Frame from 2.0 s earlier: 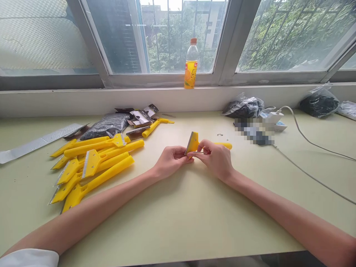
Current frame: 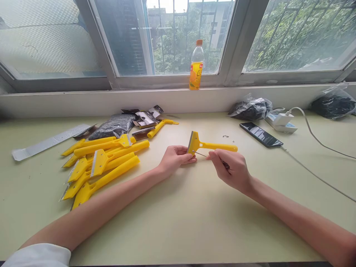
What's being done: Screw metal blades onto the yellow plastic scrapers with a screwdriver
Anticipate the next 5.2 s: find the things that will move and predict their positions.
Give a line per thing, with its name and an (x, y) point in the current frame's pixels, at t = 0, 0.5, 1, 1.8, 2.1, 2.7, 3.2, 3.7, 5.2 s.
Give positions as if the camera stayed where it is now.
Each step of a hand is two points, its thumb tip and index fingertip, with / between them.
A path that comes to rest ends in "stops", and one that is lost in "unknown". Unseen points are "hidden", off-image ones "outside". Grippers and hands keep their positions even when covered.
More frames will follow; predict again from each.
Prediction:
yellow scraper with metal blade: (204, 145) (205, 146) (206, 147) (202, 146) (198, 145) (198, 142) (198, 143) (201, 147) (198, 143)
small screwdriver: (217, 160) (217, 157) (215, 161) (213, 160) (208, 159) (208, 154) (203, 157) (205, 155) (203, 160)
right hand: (212, 156)/(211, 166) (212, 150)/(209, 161) (206, 155)/(216, 169) (204, 155)/(211, 164) (201, 160)/(204, 163) (206, 159)/(196, 156) (206, 158)/(199, 163) (215, 157)/(209, 161) (206, 166)/(197, 164)

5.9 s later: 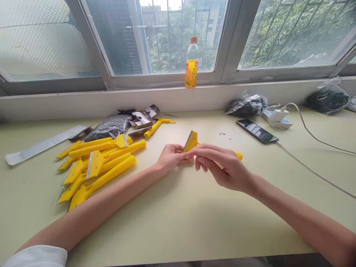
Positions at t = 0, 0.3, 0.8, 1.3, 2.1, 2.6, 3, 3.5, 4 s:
small screwdriver: (199, 160) (199, 161) (201, 157) (200, 152) (198, 158) (200, 160) (201, 154) (198, 156) (196, 161)
right hand: (204, 160)/(189, 158) (194, 168)/(199, 166) (199, 162)/(192, 157) (201, 160)/(197, 156) (201, 163)/(196, 163) (198, 166)/(199, 165) (202, 157)/(192, 156) (200, 162)/(191, 156) (199, 162)/(187, 163)

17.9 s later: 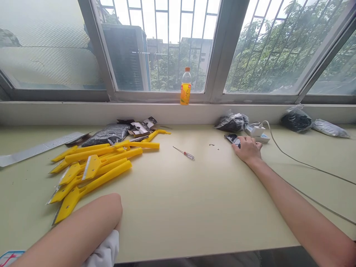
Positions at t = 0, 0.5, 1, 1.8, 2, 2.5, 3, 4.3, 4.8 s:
small screwdriver: (185, 154) (185, 154) (202, 147) (227, 137) (229, 136) (221, 138) (212, 153) (208, 155) (208, 154)
right hand: (234, 143)/(238, 139) (214, 147)/(216, 150) unknown

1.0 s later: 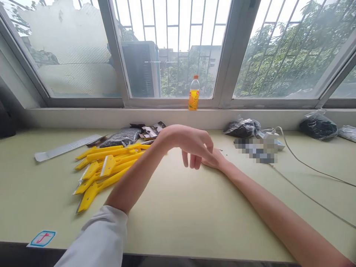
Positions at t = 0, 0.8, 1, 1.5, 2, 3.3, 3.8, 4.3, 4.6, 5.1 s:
small screwdriver: (209, 152) (236, 142) (238, 142) (230, 144) (219, 158) (215, 160) stops
left hand: (212, 165)/(203, 163) (236, 158)/(231, 151) (235, 161)/(235, 158) (207, 169)/(205, 158) (192, 157)/(194, 153) (197, 153)/(197, 157) (198, 148)/(198, 150) stops

